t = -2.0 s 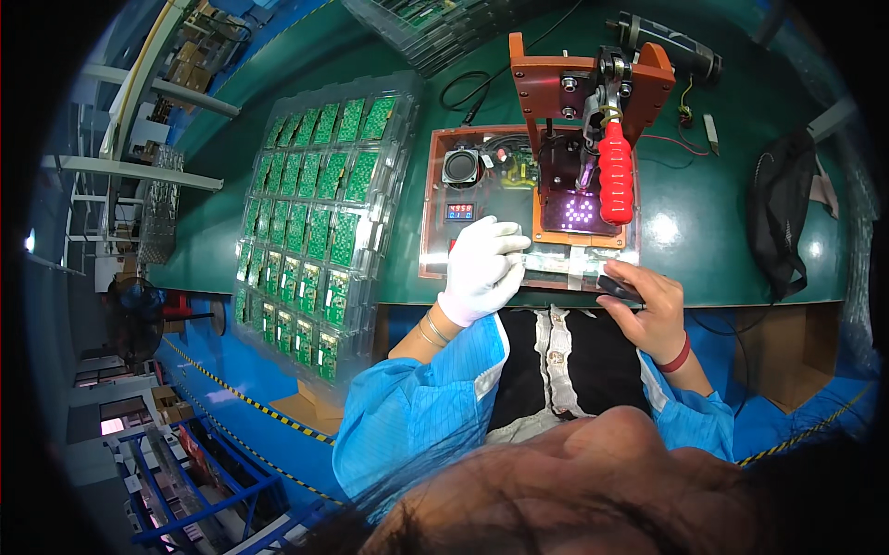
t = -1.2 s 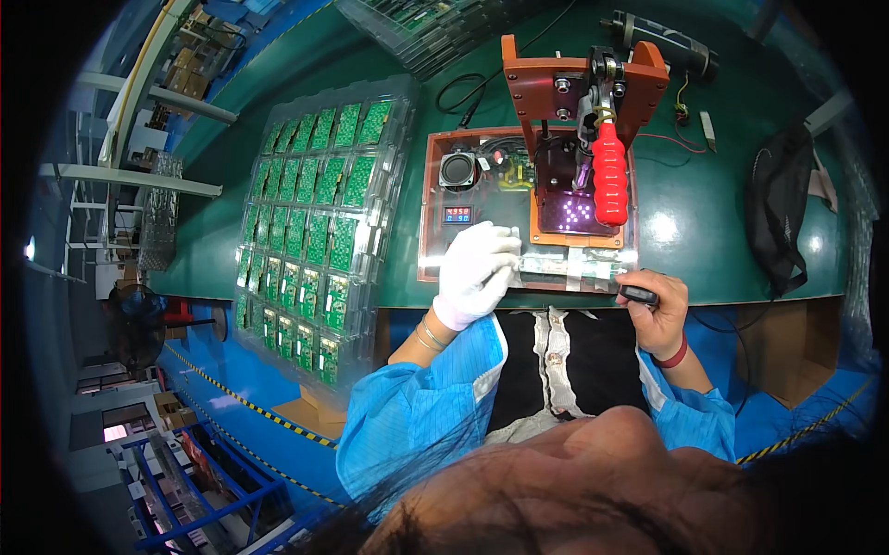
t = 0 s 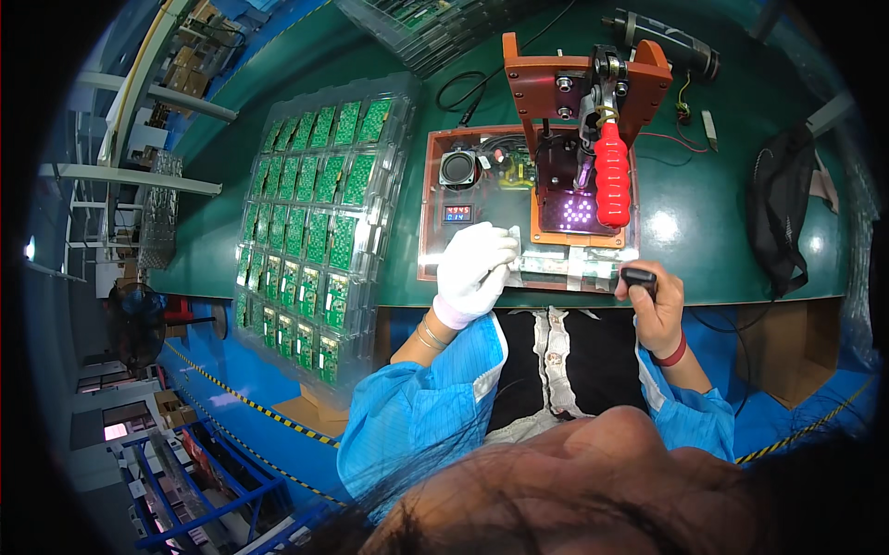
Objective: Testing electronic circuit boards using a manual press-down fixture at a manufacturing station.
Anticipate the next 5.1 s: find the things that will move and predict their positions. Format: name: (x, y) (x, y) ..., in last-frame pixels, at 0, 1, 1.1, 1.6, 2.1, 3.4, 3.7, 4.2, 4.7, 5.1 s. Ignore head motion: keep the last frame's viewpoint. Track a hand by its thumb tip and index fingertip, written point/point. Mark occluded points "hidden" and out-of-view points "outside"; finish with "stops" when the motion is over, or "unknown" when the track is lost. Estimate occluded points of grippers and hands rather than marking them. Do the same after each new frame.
black handheld device with cable: (639, 279) (645, 262) (645, 263) (638, 278) (675, 263) (668, 270) (736, 239) (723, 2) outside outside
red toggle clamp handle: (611, 178) (611, 178) (611, 178) (611, 178) (611, 178) (611, 178) (611, 178) outside outside outside
green circuit board: (574, 212) (574, 212) (574, 212) (574, 212) (574, 212) (574, 212) (574, 212) (574, 212) (589, 220) (366, 271)
right hand: (627, 291)/(619, 275) (639, 274)/(631, 257) (637, 275)/(629, 258) (631, 288)/(620, 266) (650, 270)/(661, 238) (643, 277)/(651, 245) (681, 215)/(713, 185) (615, 33)/outside outside outside

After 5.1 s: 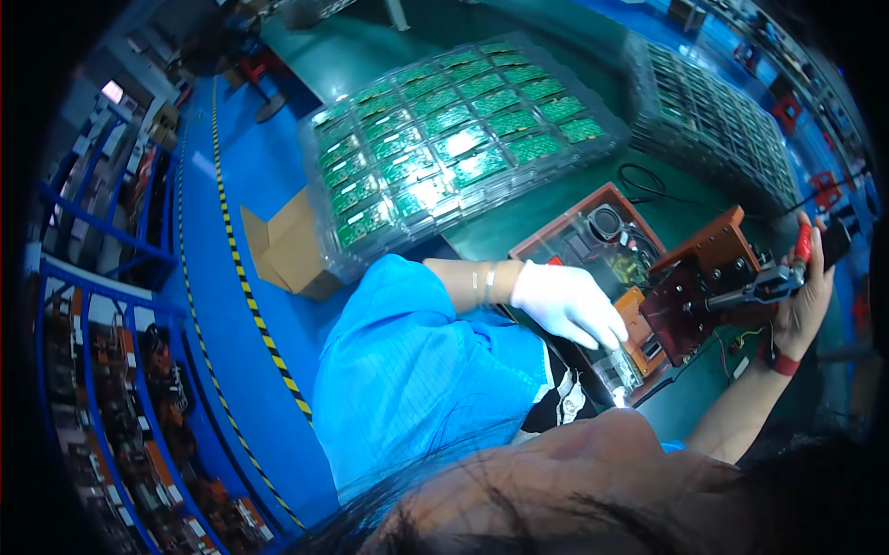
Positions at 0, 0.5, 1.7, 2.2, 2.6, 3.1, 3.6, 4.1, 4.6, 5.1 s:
black handheld device with cable: (833, 243) (835, 246) (833, 248) (827, 239) hidden hidden hidden hidden (687, 381) (680, 420)
red toggle clamp handle: (803, 243) (806, 248) (802, 249) (797, 234) hidden hidden hidden (784, 221) (716, 321) (712, 328)
green circuit board: (463, 205) (321, 116) hidden hidden hidden hidden hidden hidden hidden hidden
green circuit board: hidden hidden (491, 126) (586, 287) (580, 291) (620, 330) (625, 340) (624, 328) stops
left hand: (594, 347)/(610, 344) (313, 122)/(318, 120) (465, 118)/(490, 117) (579, 266)/(594, 265) (580, 286)/(600, 279) (617, 340)/(642, 327) (609, 358)/(646, 333) (595, 349)/(626, 312) (553, 255)/(581, 232) (549, 248)/(580, 231)
right hand: (814, 237)/(810, 221) (819, 243)/(812, 225) (815, 243)/(810, 226) (811, 231)/(803, 219) (787, 195)/(779, 192) (815, 242)/(806, 239) (814, 234)/(805, 234) (796, 218)/(788, 214) (685, 354)/(704, 337) (658, 402)/(685, 393)

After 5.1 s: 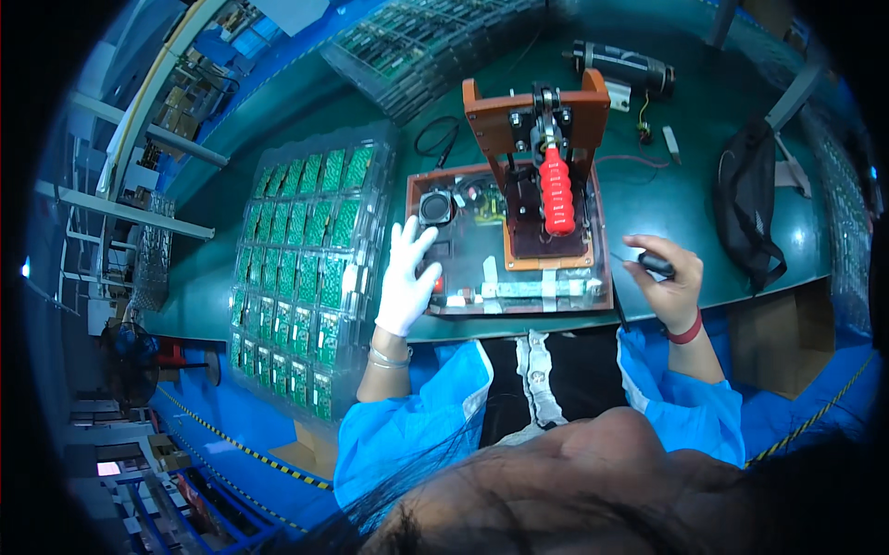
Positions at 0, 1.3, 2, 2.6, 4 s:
black handheld device with cable: (656, 264) (628, 268) (627, 268) (624, 284) (646, 266)
right hand: (622, 273)/(631, 244) (622, 272)/(612, 264) (621, 270)/(612, 263) (611, 292)/(608, 274) (646, 265)/(635, 240)

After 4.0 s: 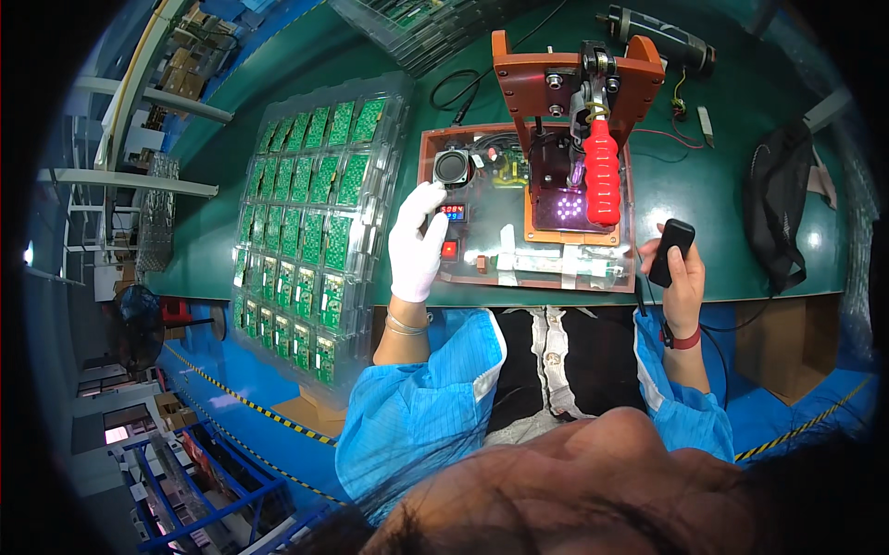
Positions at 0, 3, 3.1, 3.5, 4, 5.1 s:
black handheld device with cable: (671, 251) (672, 237) (673, 236) (673, 237) (691, 258) (586, 300)
right hand: (672, 250)/(662, 222) (668, 244)/(667, 209) (669, 243)/(668, 208) (670, 243)/(670, 208) (661, 276)/(665, 239) (588, 302)/(582, 276)

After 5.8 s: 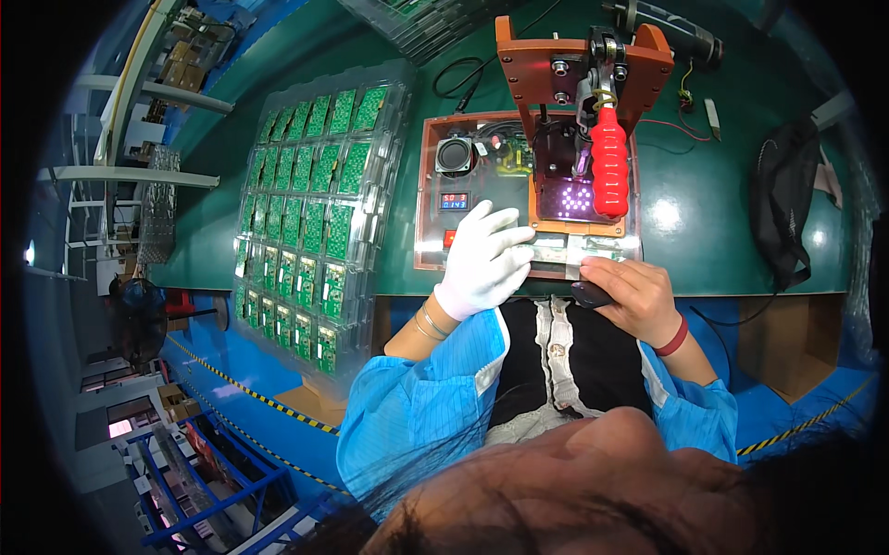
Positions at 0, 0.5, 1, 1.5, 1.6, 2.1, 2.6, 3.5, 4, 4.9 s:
black handheld device with cable: (592, 293) (600, 288) (596, 292) (597, 291) (597, 292) (599, 290) (600, 290) (601, 289) (603, 288) (631, 280)
left hand: (524, 264)/(532, 252) (511, 269)/(520, 255) (511, 267)/(518, 256) (510, 266)/(518, 256) (510, 266)/(518, 256) (512, 266)/(519, 256) (511, 266)/(519, 258) (513, 263)/(520, 255) (514, 264)/(517, 255) (519, 256)/(512, 261)
right hand: (590, 295)/(586, 269) (597, 293)/(602, 265) (599, 303)/(601, 266) (600, 302)/(601, 264) (600, 302)/(601, 265) (596, 298)/(600, 260) (596, 297)/(601, 260) (596, 296)/(601, 260) (599, 295)/(601, 260) (609, 289)/(614, 251)

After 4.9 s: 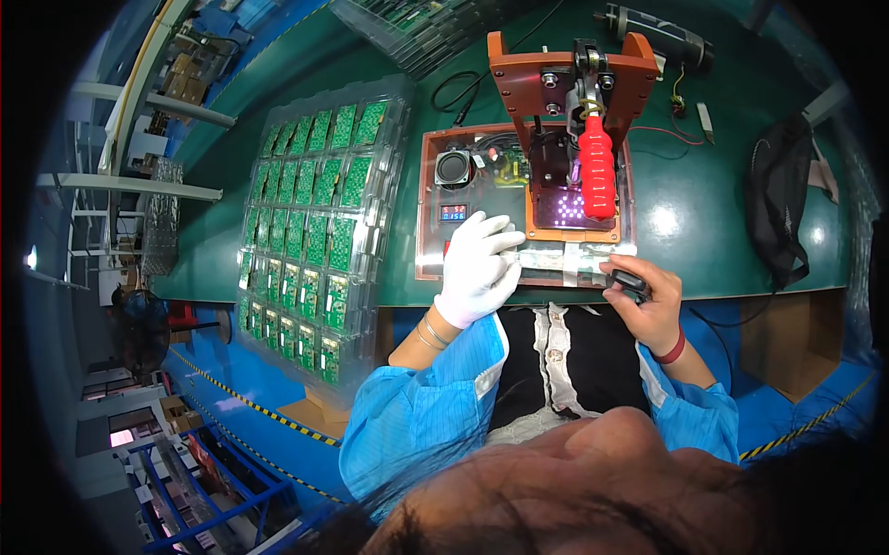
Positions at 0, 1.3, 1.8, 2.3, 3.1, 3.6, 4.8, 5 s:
black handheld device with cable: (628, 284) (655, 275) (656, 275) (644, 261) (650, 270) (654, 275) (646, 259) (645, 265)
left hand: (517, 265)/(511, 270) (495, 265)/(498, 256) stops
right hand: (606, 294)/(610, 257) (649, 277)/(628, 277) (650, 276)/(629, 279) (645, 264)/(634, 245) unknown

